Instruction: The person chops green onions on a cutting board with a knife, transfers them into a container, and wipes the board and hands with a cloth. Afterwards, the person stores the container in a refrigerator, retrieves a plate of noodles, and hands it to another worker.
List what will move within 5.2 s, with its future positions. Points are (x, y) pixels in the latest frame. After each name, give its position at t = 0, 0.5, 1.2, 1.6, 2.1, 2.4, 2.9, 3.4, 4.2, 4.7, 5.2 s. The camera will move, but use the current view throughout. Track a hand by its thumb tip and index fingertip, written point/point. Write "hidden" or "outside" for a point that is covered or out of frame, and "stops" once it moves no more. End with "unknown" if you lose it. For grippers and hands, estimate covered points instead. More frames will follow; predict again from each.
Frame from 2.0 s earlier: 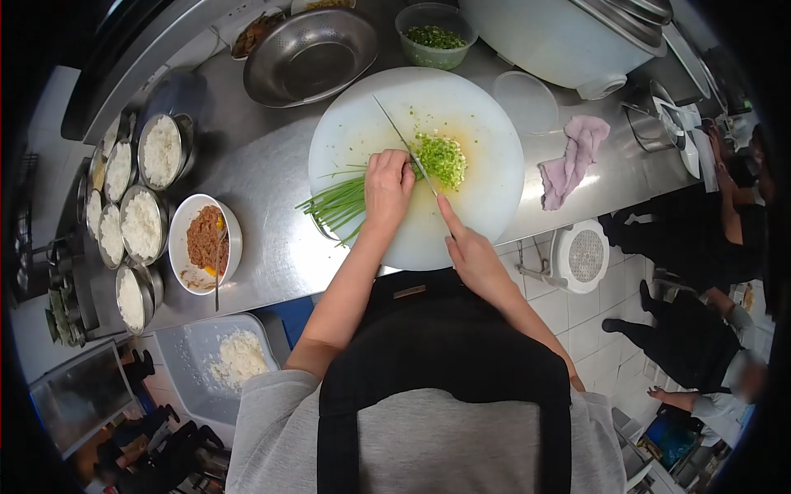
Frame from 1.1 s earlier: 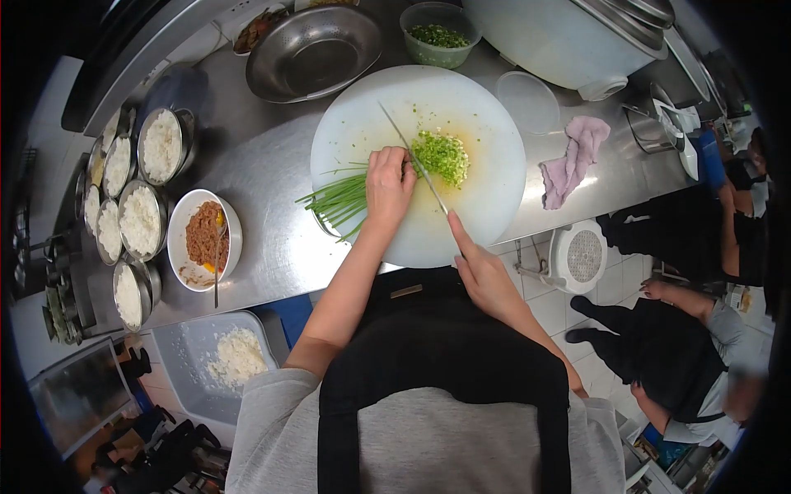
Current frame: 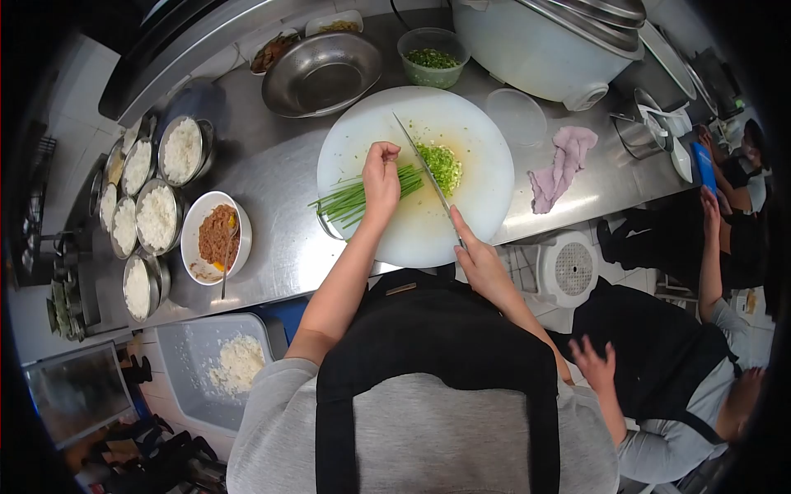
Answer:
kitchen knife: (436, 185) (425, 195) (420, 189) (418, 186) (411, 174) (408, 178) (419, 177) (424, 179) (419, 183) (416, 180) (417, 174)
left hand: (392, 157)/(395, 147) (401, 172)/(400, 166) stops
right hand: (458, 245)/(456, 203) (451, 251)/(448, 207) (448, 247)/(442, 204) (446, 245)/(440, 202) (438, 230)/(432, 185) (439, 237)/(431, 193) (438, 228)/(434, 184) (445, 234)/(443, 191) (448, 242)/(442, 199) (444, 239)/(438, 196) (442, 235)/(436, 190)

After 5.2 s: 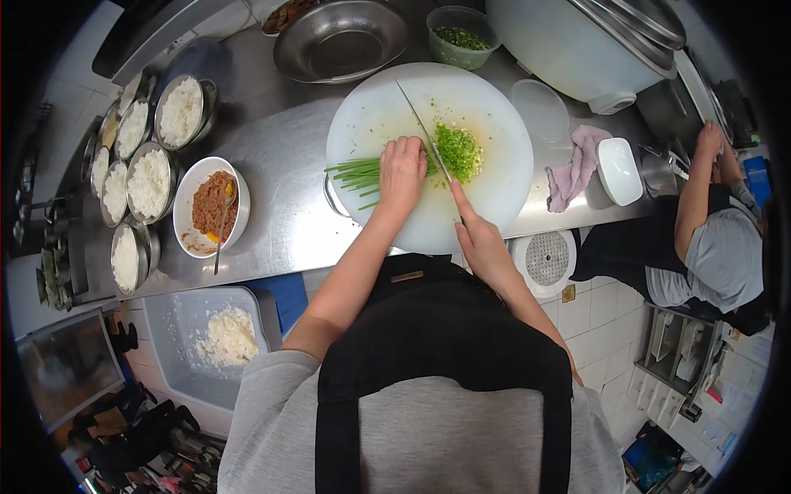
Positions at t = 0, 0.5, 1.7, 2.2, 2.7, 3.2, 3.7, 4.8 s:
left hand: (421, 150)/(420, 146) (425, 147)/(424, 142) (421, 152)/(420, 144) (420, 151)/(418, 146) (427, 148)/(426, 142) (417, 173)/(421, 141) (418, 167)/(422, 142) (416, 157)/(416, 138)

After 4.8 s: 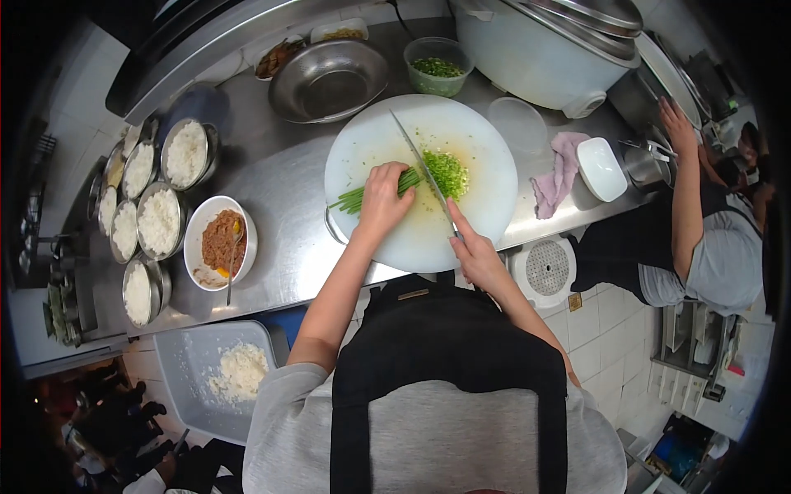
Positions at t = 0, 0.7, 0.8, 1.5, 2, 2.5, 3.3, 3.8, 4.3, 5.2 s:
kitchen knife: (433, 182) (420, 179) (421, 176) (415, 179) (416, 172) (419, 188) (435, 184) (424, 187) (421, 188) (445, 184)
bunch of green onions: (377, 191) (374, 193) (373, 193) (371, 194) (372, 194) (371, 195) (375, 195) (375, 192) (375, 192) (389, 212)
left hand: (406, 183)/(405, 165) (405, 175)/(404, 171) (405, 175)/(405, 170) (403, 175)/(403, 171) (403, 176)/(402, 172) (402, 176)/(400, 172) (407, 173)/(405, 171) (405, 192)/(399, 170) (405, 186)/(401, 174) (410, 186)/(407, 181)
right hand: (453, 239)/(452, 197) (443, 234)/(438, 195) (443, 230)/(440, 189) (443, 232)/(435, 193) (441, 224)/(435, 183) (445, 242)/(440, 200) (453, 230)/(450, 193) (446, 236)/(442, 196) (449, 241)/(442, 201) (478, 220)/(464, 186)

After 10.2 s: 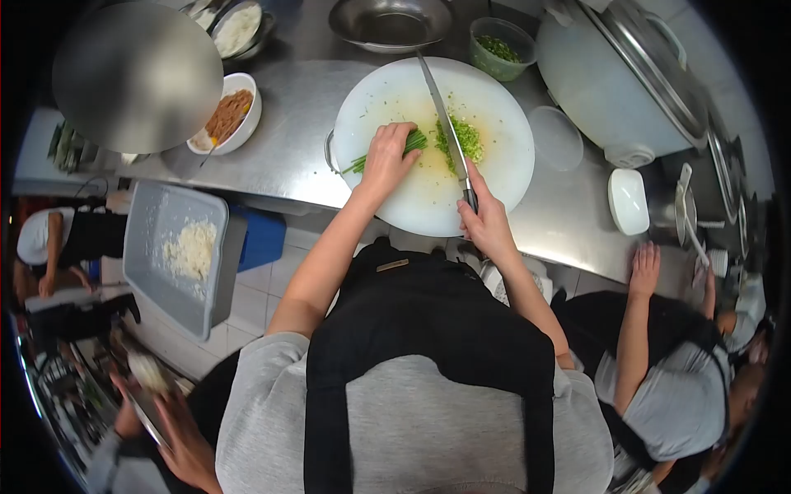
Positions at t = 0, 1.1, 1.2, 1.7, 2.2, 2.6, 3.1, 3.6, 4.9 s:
kitchen knife: (455, 147) (434, 151) (432, 152) (431, 143) (422, 151) (424, 137) (419, 143) (419, 136) (435, 145)
left hand: (416, 146)/(412, 126) (410, 144)/(417, 125) (410, 145)/(417, 127) (415, 140)/(414, 125) (412, 135)/(414, 130) (412, 137)/(414, 132) (411, 135)/(413, 129) (410, 136)/(411, 130) (418, 126)/(416, 124)
right hand: (461, 202)/(469, 159) (431, 214)/(449, 172) (430, 213)/(446, 169) (433, 210)/(447, 162) (427, 222)/(435, 173) (430, 198)/(438, 149) (430, 209)/(434, 160) (429, 200)/(432, 154) (437, 213)/(449, 161)

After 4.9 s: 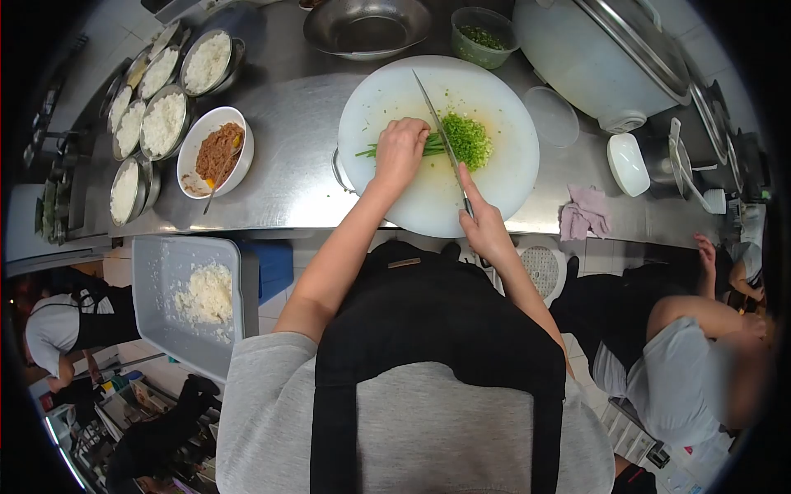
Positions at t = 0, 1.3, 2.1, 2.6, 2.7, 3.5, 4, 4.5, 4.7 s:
kitchen knife: (449, 148) (438, 138) (437, 151) (432, 145) (433, 139) (449, 149) (446, 148) (442, 151) (440, 150)
left hand: (426, 131)/(423, 129) (425, 141)/(425, 136) (423, 143)/(423, 137) (422, 145)/(421, 138) (423, 144)/(421, 138) (429, 144)/(429, 130) (428, 153)/(428, 132) (425, 144)/(422, 134) (428, 145)/(424, 135)
right hand: (464, 214)/(465, 162) (461, 203)/(455, 155) (461, 211)/(457, 162) (456, 207)/(451, 159) (456, 200)/(450, 150) (465, 213)/(465, 160) (465, 207)/(463, 154) (464, 216)/(460, 163) (465, 216)/(457, 165)

